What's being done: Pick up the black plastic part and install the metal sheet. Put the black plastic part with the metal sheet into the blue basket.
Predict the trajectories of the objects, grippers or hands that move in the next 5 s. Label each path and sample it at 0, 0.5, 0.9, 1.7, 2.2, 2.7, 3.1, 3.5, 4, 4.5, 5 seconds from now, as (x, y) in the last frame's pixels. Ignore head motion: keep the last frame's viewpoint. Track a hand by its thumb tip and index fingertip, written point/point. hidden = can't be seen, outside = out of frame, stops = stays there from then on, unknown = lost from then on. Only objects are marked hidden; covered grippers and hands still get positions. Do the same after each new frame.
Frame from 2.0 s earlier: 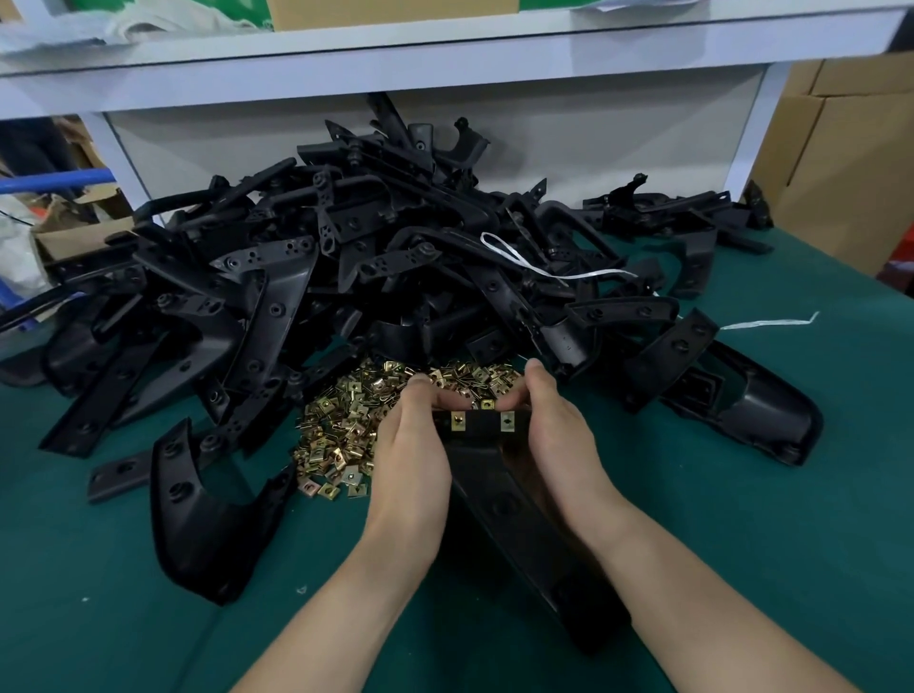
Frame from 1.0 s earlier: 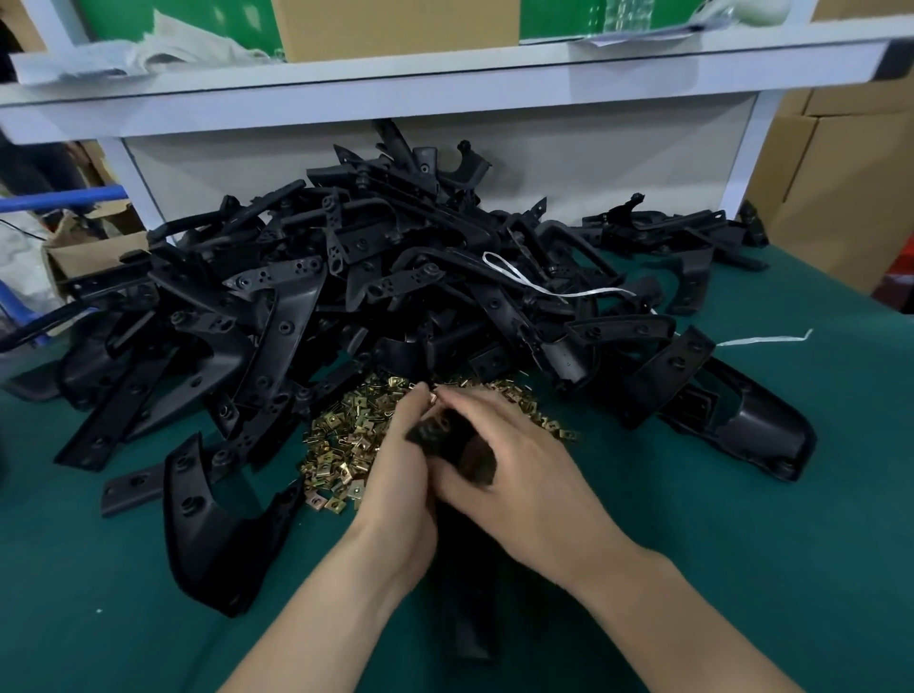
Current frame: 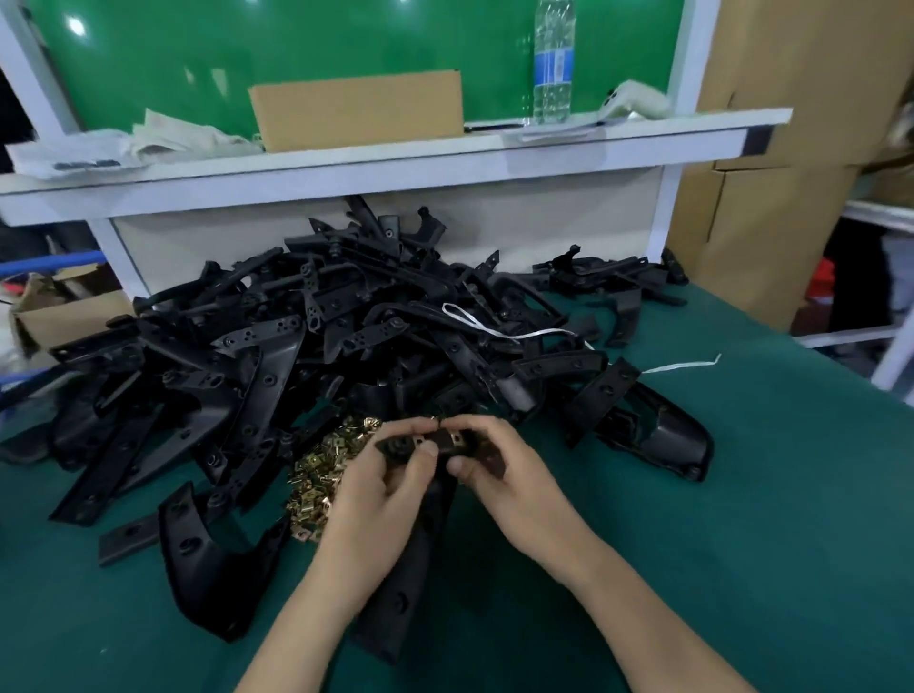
black plastic part with two brass clips: (417, 536) (868, 667) outside hidden hidden hidden hidden hidden hidden hidden hidden
black angled plastic part: hidden hidden hidden hidden hidden (407, 363) (397, 372) (386, 356) (413, 348) (526, 427) (473, 456)
black plastic bracket with holes: (464, 357) (464, 357) (464, 357) (464, 357) (464, 357) (464, 357) (443, 352) (444, 348) (524, 341) (490, 366) (490, 366)
left hand: (426, 444)/(440, 428) (876, 511)/(909, 496) outside (455, 517)/(462, 491) (411, 425)/(397, 402) (399, 368)/(389, 370) (403, 375)/(390, 372) (377, 373)/(372, 384) (361, 390)/(368, 403) (536, 496)/(536, 505) (429, 462)/(406, 427)
right hand: (448, 457)/(442, 425) (891, 544)/(906, 508) outside (513, 498)/(497, 470) (478, 424)/(469, 399) (491, 414)/(481, 392) (458, 419)/(459, 392) (467, 386)/(467, 379) (537, 371)/(531, 358) (529, 375)/(529, 352) (496, 432)/(470, 407)

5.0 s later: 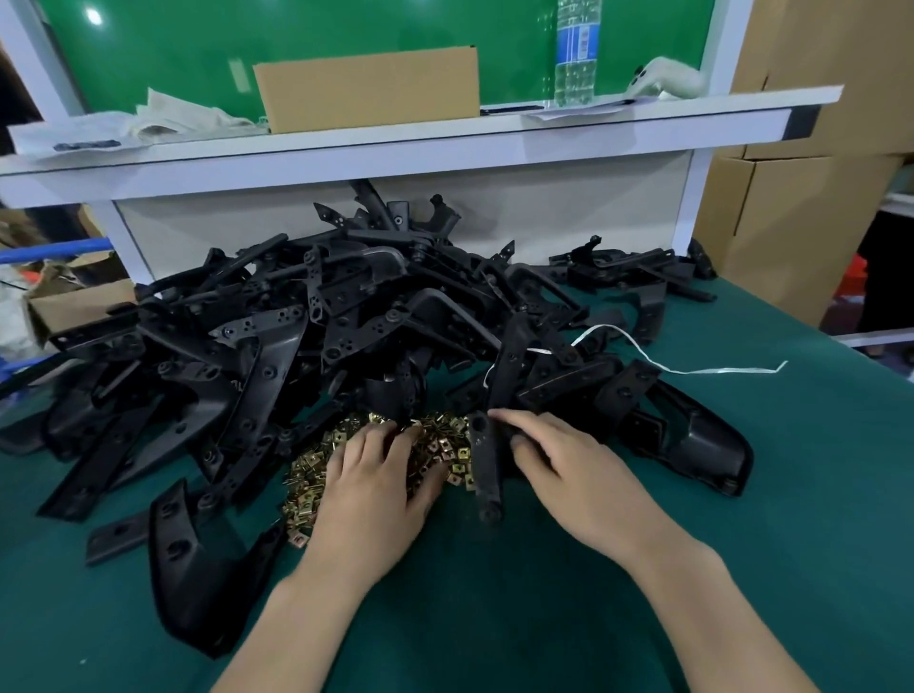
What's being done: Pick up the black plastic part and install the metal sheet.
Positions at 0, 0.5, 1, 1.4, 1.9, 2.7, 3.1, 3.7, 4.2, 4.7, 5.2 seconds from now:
black angled plastic part: (487, 460) (488, 478) (504, 481) (508, 473) (577, 465) (517, 455) (502, 494) (508, 498) (507, 496) (508, 499) (527, 476)
small brass metal clip: hidden hidden hidden (443, 434) (464, 442) (459, 437) (478, 433) (472, 429) (472, 427) (473, 427) (488, 437)
left hand: (438, 464)/(415, 425) (420, 460)/(411, 454) (411, 439)/(422, 420) (432, 443)/(450, 419) (457, 449)/(462, 424) (454, 442)/(456, 421) (474, 444)/(475, 427) (475, 436)/(477, 415) (473, 439)/(473, 418) (476, 438)/(474, 416) (481, 445)/(489, 426)
right hand: (513, 435)/(484, 407) (479, 463)/(481, 431) (495, 455)/(480, 431) (518, 420)/(484, 418) (526, 403)/(484, 387) (518, 404)/(493, 432) (481, 439)/(469, 442) (488, 426)/(472, 447) (482, 426)/(468, 434) (483, 427)/(470, 432) (524, 398)/(475, 421)

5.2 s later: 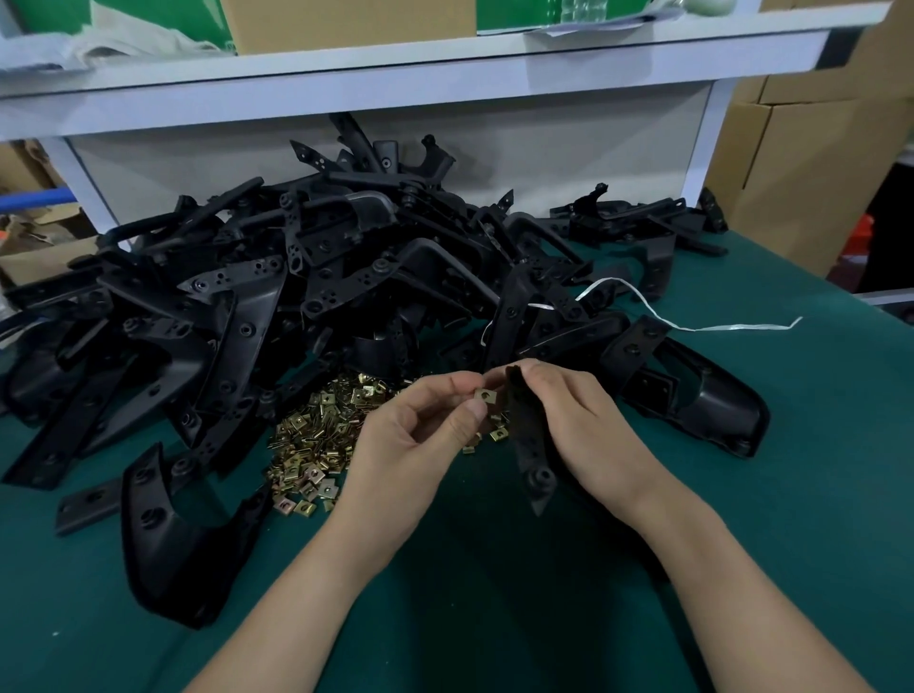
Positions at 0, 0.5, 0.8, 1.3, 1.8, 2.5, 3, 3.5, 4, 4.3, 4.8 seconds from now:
small brass metal clip: (487, 397) (485, 396) (487, 399) (493, 400) (495, 399) (497, 410) stops
left hand: (480, 405)/(488, 385) (475, 392)/(492, 381) (482, 399)/(489, 384) (485, 413)/(494, 391) (488, 414)/(497, 392) (483, 419)/(500, 399) (482, 423)/(499, 401) (485, 426)/(501, 404) (489, 429)/(505, 407) (491, 423)/(508, 393) (479, 399)/(518, 416)
right hand: (527, 354)/(473, 379) (522, 369)/(468, 381) (522, 369)/(466, 384) (524, 370)/(469, 385) (524, 375)/(468, 385) (522, 378)/(470, 381) (518, 382)/(470, 386) (520, 382)/(469, 385) (517, 386)/(468, 390) (522, 378)/(470, 381) (522, 362)/(482, 391)

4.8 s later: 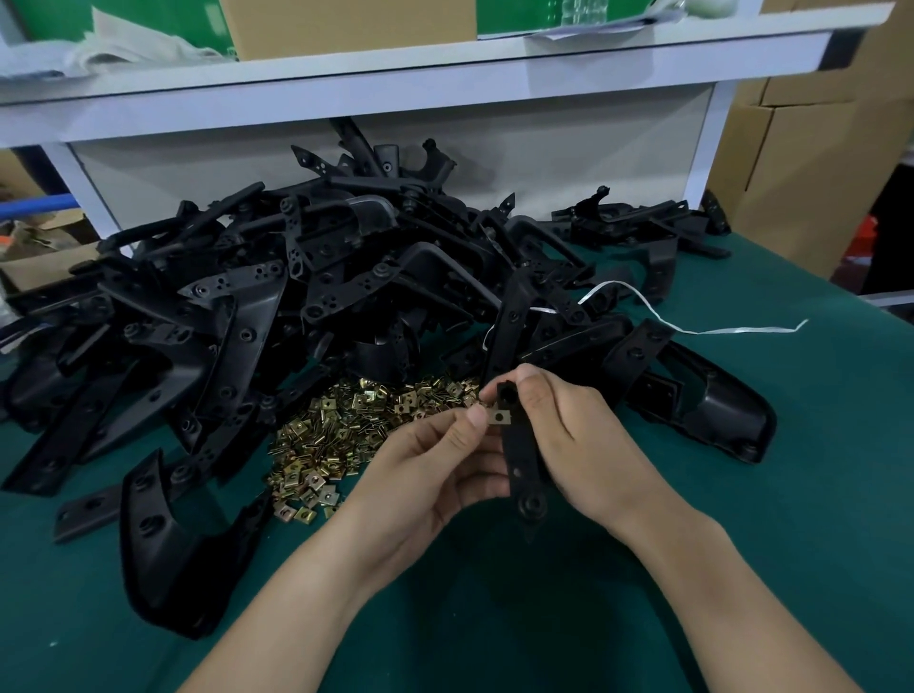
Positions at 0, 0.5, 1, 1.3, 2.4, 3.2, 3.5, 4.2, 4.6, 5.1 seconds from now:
black angled plastic part: (521, 456) (526, 465) (525, 467) (525, 467) (519, 471) (522, 459) (508, 477) (506, 484) (505, 486) (509, 468)
small brass metal clip: (500, 417) (502, 427) (503, 430) (503, 429) (509, 434) (517, 421) (499, 440) (495, 447) (493, 449) (498, 432)
left hand: (481, 404)/(520, 422) (484, 409)/(523, 432) (484, 412)/(520, 428) (483, 411)/(522, 425) (492, 421)/(529, 433) (499, 412)/(527, 435) (489, 423)/(527, 432) (484, 433)/(528, 437) (479, 433)/(526, 439) (427, 402)/(445, 398)
right hand: (524, 366)/(484, 396) (531, 349)/(482, 401) (527, 354)/(495, 415) (531, 357)/(507, 419) (527, 358)/(508, 417) (558, 343)/(499, 379) (525, 359)/(483, 402) (519, 368)/(487, 415) (514, 369)/(485, 419) (526, 357)/(509, 412)

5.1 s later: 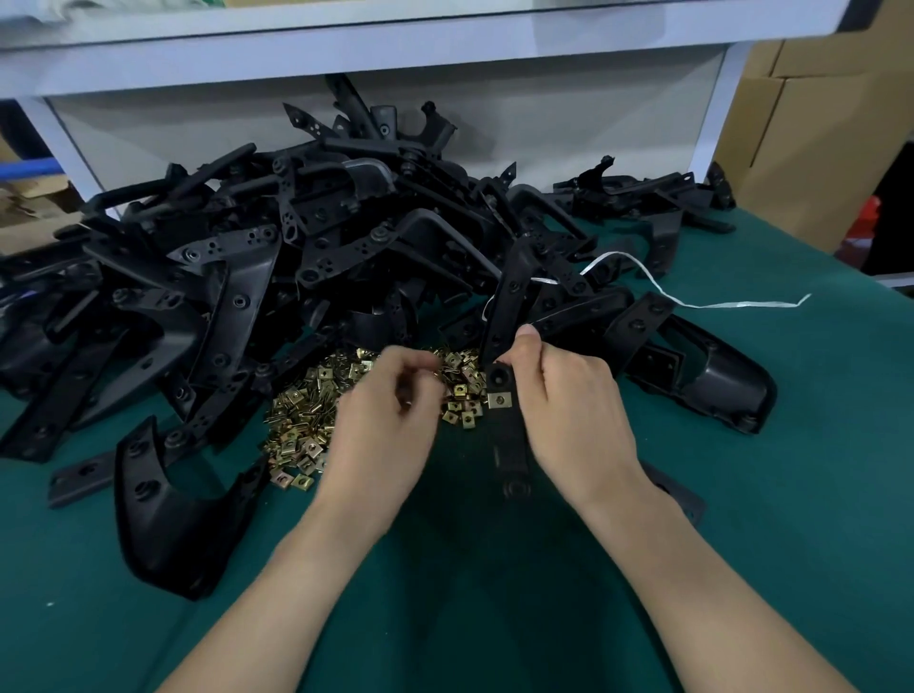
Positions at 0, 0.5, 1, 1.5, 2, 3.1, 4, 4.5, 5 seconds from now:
black angled plastic part: (508, 436) (509, 430) (515, 428) (511, 428) (511, 429) (505, 448) (521, 425) (526, 421) (524, 432)
small brass metal clip: (498, 400) (501, 397) (506, 391) (503, 393) (504, 395) hidden (511, 393) stops
left hand: (426, 370)/(445, 366) (417, 397)/(411, 380) (484, 395)/(493, 379) (480, 394)/(482, 385) (484, 392)/(481, 381) (497, 402)/(469, 416) (436, 399)/(427, 382) stops
right hand: (529, 324)/(509, 382) (531, 323)/(508, 381) (533, 323)/(506, 383) (527, 330)/(518, 397) (525, 331)/(529, 404) (506, 358)/(519, 403) (518, 343)/(511, 398) (510, 343)/(482, 385) (509, 348)/(483, 392)

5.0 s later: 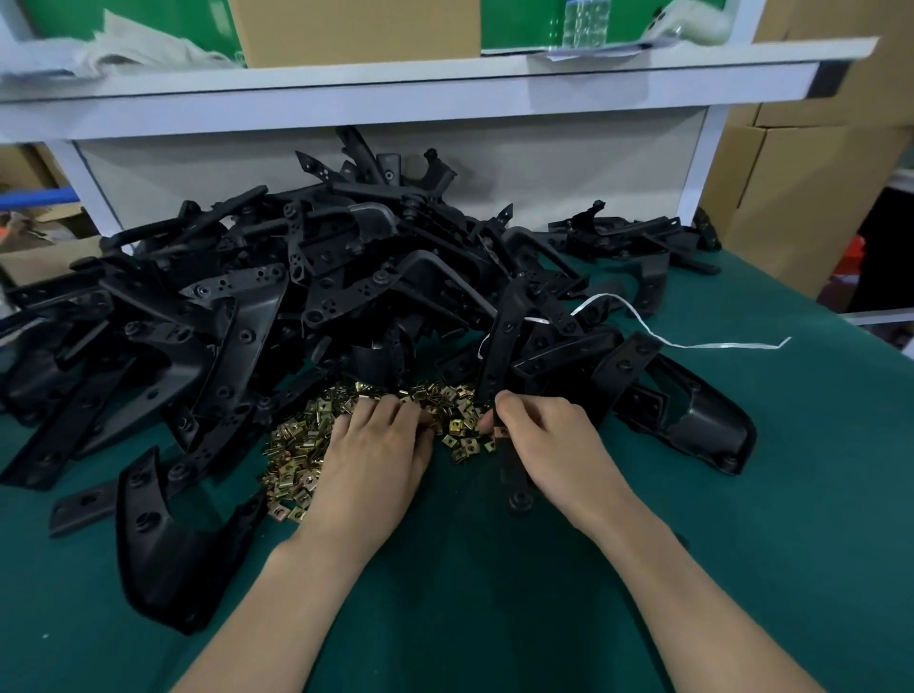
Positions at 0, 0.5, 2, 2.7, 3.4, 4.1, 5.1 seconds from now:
black angled plastic part: (514, 469) (526, 447) (507, 476) (502, 481) (504, 479) (535, 442) (529, 449)
small brass metal clip: (501, 432) hidden (489, 441) (485, 449) (486, 446) hidden hidden
small brass metal clip: hidden hidden (463, 405) (461, 404) (466, 407) (515, 454) (511, 452)
left hand: (428, 431)/(418, 422) (430, 424)/(415, 429) (451, 400)/(466, 412) (446, 396)/(469, 404) (454, 401)/(472, 390) (508, 447)/(533, 459) (510, 444)/(532, 454)
right hand: (501, 388)/(476, 429) (528, 376)/(500, 412) (477, 400)/(466, 411) (472, 410)/(461, 414) (474, 405)/(464, 401) (526, 377)/(505, 388) (528, 382)/(504, 399)

